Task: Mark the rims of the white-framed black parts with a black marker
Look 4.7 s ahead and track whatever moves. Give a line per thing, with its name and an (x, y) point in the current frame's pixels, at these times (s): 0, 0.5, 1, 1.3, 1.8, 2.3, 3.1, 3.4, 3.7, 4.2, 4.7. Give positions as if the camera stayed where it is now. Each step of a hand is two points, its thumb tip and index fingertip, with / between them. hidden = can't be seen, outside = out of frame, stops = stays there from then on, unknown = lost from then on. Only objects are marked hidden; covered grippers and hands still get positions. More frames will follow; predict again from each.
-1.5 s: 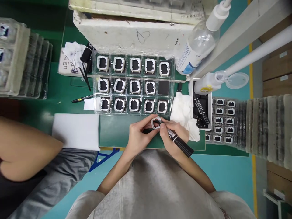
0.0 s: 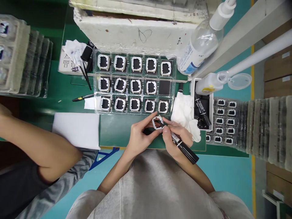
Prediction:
black marker: (181, 145) (182, 148) (182, 147) (191, 149) (191, 149) (188, 148) (186, 147) (180, 143) (178, 144) stops
white-framed black part: (158, 122) (157, 121) (158, 123) (158, 117) (165, 88) stops
white-framed black part: (104, 61) (104, 61) (104, 61) (104, 61) (104, 61) (106, 60) (154, 119) (157, 121) stops
left hand: (162, 129)/(158, 112) (162, 129)/(159, 111) (163, 129)/(159, 112) (162, 121)/(159, 108) (158, 85)/(161, 67) (109, 67)/(107, 65) (162, 128)/(155, 110) (162, 128)/(158, 116) (161, 127)/(158, 119) stops
right hand: (164, 127)/(165, 130) (165, 130)/(167, 134) (165, 128)/(167, 131) (176, 132)/(180, 134) (176, 132)/(180, 134) (174, 131)/(177, 133) (172, 130)/(175, 132) (165, 126)/(166, 129) (164, 126)/(163, 129) stops

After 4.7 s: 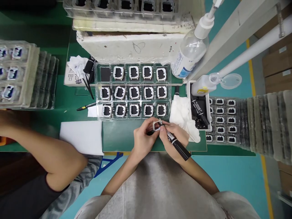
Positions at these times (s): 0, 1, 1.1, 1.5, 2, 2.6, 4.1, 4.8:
right hand: (163, 127)/(162, 130) (159, 128)/(158, 130) (161, 126)/(160, 129) (160, 128)/(159, 131) (162, 128)/(162, 132) (162, 127)/(161, 130) (162, 126)/(161, 129) (165, 130)/(167, 134)

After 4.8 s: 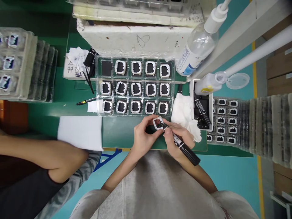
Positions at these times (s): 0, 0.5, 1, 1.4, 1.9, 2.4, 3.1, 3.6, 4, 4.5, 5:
black marker: (182, 147) (183, 147) (183, 147) (181, 147) (180, 148) (180, 147) (181, 148) (180, 145) (176, 141) (176, 140) (173, 144)
white-framed black part: (158, 123) (159, 123) (108, 77) (107, 66) hidden hidden (105, 67) stops
white-framed black part: (120, 67) (120, 67) (120, 67) (120, 67) (120, 67) (123, 65) (130, 102) (154, 121) (157, 124) stops
left hand: (163, 128)/(158, 118) (164, 129)/(159, 117) (119, 85)/(104, 64) (112, 70)/(105, 57) (121, 68)/(119, 67) (125, 68)/(119, 61) (135, 100)/(132, 89) (160, 127)/(155, 113) (159, 127)/(159, 118) stops
right hand: (167, 129)/(169, 133) (167, 130)/(169, 133) (169, 130)/(170, 134) (167, 129)/(169, 133) (167, 130)/(168, 134) (166, 130)/(168, 135) (166, 130)/(168, 134) (165, 128)/(166, 131) (163, 124)/(163, 128) (163, 124)/(162, 127) (162, 126)/(160, 130)

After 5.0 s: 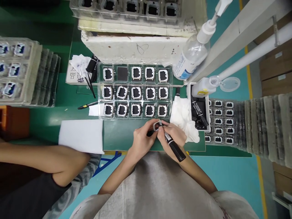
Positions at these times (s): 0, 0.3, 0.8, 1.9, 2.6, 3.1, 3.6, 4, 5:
black marker: (172, 144) (176, 140) (176, 139) (177, 142) (179, 144) (179, 144) (179, 146) (179, 149) (183, 149)
white-framed black part: (157, 125) (156, 126) (156, 126) (156, 126) (156, 126) (157, 126) (157, 126) (156, 126) (121, 73)
left hand: (157, 129)/(159, 121) (158, 129)/(157, 121) (158, 129)/(158, 121) (162, 132)/(158, 120) (163, 132)/(157, 121) (161, 130)/(159, 120) (162, 131)/(158, 118) (160, 131)/(157, 119) (126, 73)/(124, 65)
right hand: (161, 127)/(160, 131) (163, 126)/(162, 129) (162, 125)/(161, 129) (162, 127)/(162, 131) (164, 128)/(165, 132) (164, 129)/(166, 132) (163, 131)/(165, 134) (164, 133)/(165, 137) (169, 133)/(171, 139)

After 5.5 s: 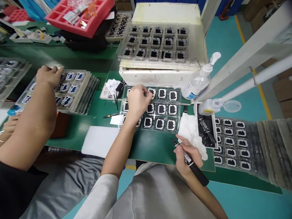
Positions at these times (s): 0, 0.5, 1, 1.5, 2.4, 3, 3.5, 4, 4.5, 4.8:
black marker: (191, 163) (188, 161) (182, 156) (182, 156) (176, 158) (181, 159) (184, 158) stops
white-framed black part: (151, 93) (162, 133) (165, 139) stops
left hand: (148, 93)/(146, 95) (166, 140)/(163, 127) (166, 142)/(167, 134) (166, 142)/(168, 135) (164, 141)/(166, 134) (165, 141)/(166, 135) stops
right hand: (178, 146)/(180, 151) (176, 145)/(177, 148) (171, 140)/(170, 143) (171, 140)/(170, 143) (167, 141)/(166, 145) (169, 141)/(168, 144) (170, 142)/(171, 146) stops

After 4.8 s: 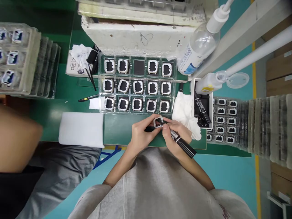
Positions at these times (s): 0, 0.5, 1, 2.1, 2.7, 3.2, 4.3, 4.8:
white-framed black part: (158, 122) (159, 123) (159, 123) (159, 122) (159, 123) (158, 123) (139, 77) hidden
left hand: (161, 125)/(160, 116) (161, 125)/(161, 117) (161, 125)/(161, 118) (161, 125)/(160, 117) (160, 125)/(161, 117) (163, 128)/(158, 115) (144, 85)/(139, 64) (151, 68)/(146, 68)
right hand: (165, 124)/(165, 129) (165, 123)/(164, 126) (165, 122)/(164, 126) (165, 124)/(165, 129) (165, 124)/(165, 128) (167, 127)/(168, 131) (169, 129)/(171, 133) (169, 129)/(170, 134)

